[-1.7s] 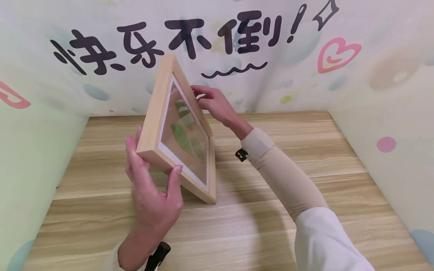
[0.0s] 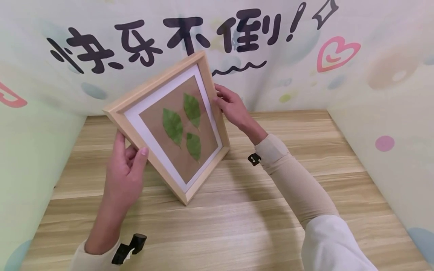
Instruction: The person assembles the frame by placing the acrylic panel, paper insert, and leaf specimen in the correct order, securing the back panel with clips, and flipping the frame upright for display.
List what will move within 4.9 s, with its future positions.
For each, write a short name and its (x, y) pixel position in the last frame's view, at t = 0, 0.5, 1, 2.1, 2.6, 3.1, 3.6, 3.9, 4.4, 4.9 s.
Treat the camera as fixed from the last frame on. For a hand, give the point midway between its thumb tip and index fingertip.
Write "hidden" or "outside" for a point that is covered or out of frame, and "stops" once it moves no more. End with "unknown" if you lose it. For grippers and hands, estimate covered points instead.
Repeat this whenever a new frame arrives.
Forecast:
wooden picture frame with three green leaves: (176, 128) (178, 128) (181, 116) (188, 113) (185, 110) (184, 110) (184, 110) (184, 109) (184, 111) (189, 109)
left hand: (136, 132) (135, 127) (133, 102) (146, 114) (144, 115) (144, 107) (142, 100) (142, 101) (137, 101) (142, 97)
right hand: (211, 91) (216, 93) (224, 88) (231, 95) stops

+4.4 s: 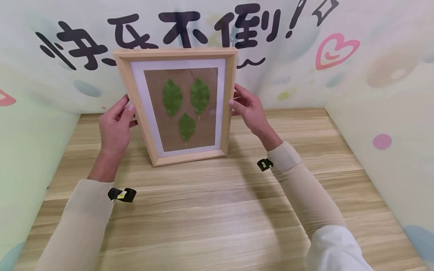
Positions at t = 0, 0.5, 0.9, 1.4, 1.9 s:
wooden picture frame with three green leaves: (181, 109) (186, 107) (185, 114) (184, 119) (182, 121)
left hand: (132, 99) (137, 95) (136, 102) (134, 107) (132, 110)
right hand: (229, 92) (232, 92) (232, 95) (231, 101) (230, 105)

